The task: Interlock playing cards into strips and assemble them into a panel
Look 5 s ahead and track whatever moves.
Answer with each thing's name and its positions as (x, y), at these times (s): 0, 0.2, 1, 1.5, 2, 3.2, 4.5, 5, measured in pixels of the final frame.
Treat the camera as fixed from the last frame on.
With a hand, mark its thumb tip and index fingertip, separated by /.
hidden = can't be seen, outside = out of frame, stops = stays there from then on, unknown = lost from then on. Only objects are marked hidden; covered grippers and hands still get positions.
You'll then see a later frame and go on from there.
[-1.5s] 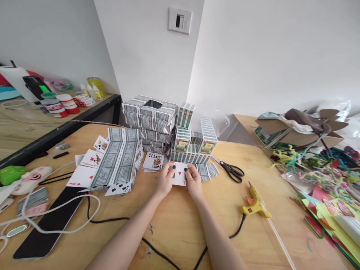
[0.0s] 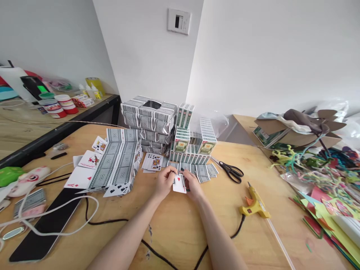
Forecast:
pair of interlocked playing cards with ace of hearts: (179, 182) (178, 184) (176, 183) (174, 182) (173, 180) (182, 173) (178, 175) (178, 176)
right hand: (184, 171)/(183, 175) (182, 173)/(184, 178) (179, 174)/(178, 177) (177, 176)/(174, 175) (178, 179)/(171, 175) (187, 171)/(184, 171) (184, 174)/(182, 171) (184, 174)/(181, 172)

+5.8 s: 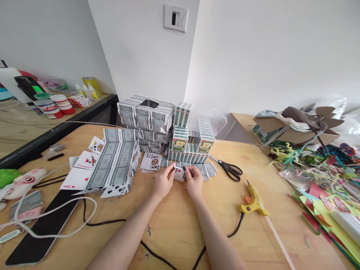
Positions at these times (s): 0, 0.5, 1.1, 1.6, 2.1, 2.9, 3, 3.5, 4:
pair of interlocked playing cards with ace of hearts: (179, 173) (180, 174) (179, 175) (175, 172) (172, 173) (174, 174) (174, 174) (177, 175) (177, 174)
left hand: (174, 172)/(176, 164) (176, 174)/(177, 171) (172, 176)/(176, 170) (172, 173)/(172, 167) (169, 171)/(173, 168) (171, 171)/(174, 166) (171, 173)/(175, 167) stops
right hand: (187, 168)/(185, 171) (186, 171)/(184, 172) (186, 171)/(184, 173) (184, 170)/(184, 171) (178, 172)/(178, 175) (179, 172)/(178, 168) (180, 172)/(178, 167) (183, 172)/(180, 170) (182, 173)/(180, 170)

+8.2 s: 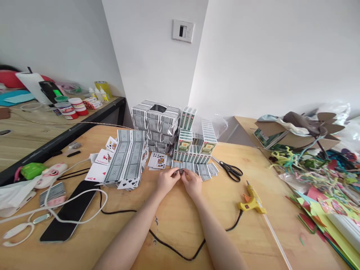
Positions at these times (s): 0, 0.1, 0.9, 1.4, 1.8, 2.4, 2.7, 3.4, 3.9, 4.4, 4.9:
pair of interlocked playing cards with ace of hearts: (180, 173) (180, 173) (180, 173) (180, 175) (181, 176) (180, 173) (182, 172) (178, 165) (181, 171) (177, 171) (177, 172)
left hand: (177, 173)/(179, 169) (176, 173)/(179, 169) (176, 171)/(177, 163) (176, 170)/(179, 166) (178, 170)/(180, 167) (177, 170)/(178, 166) (180, 172)/(180, 172) (176, 166)/(173, 166) (182, 173)/(180, 165) (174, 168)/(175, 169) (171, 169)/(174, 169)
right hand: (184, 173)/(182, 170) (184, 174)/(182, 170) (185, 171)/(183, 171) (184, 171)/(183, 172) (184, 170)/(183, 172) (187, 170)/(188, 169) (189, 169)/(190, 167) (184, 171)/(183, 169) (187, 168)/(186, 168) (182, 170)/(183, 171) (182, 171)/(182, 170)

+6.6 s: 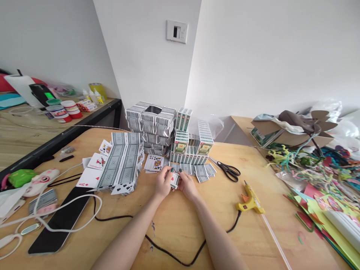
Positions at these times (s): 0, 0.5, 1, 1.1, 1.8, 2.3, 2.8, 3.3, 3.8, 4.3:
pair of interlocked playing cards with ace of hearts: (174, 179) (174, 180) (172, 177) (172, 177) (176, 175) stops

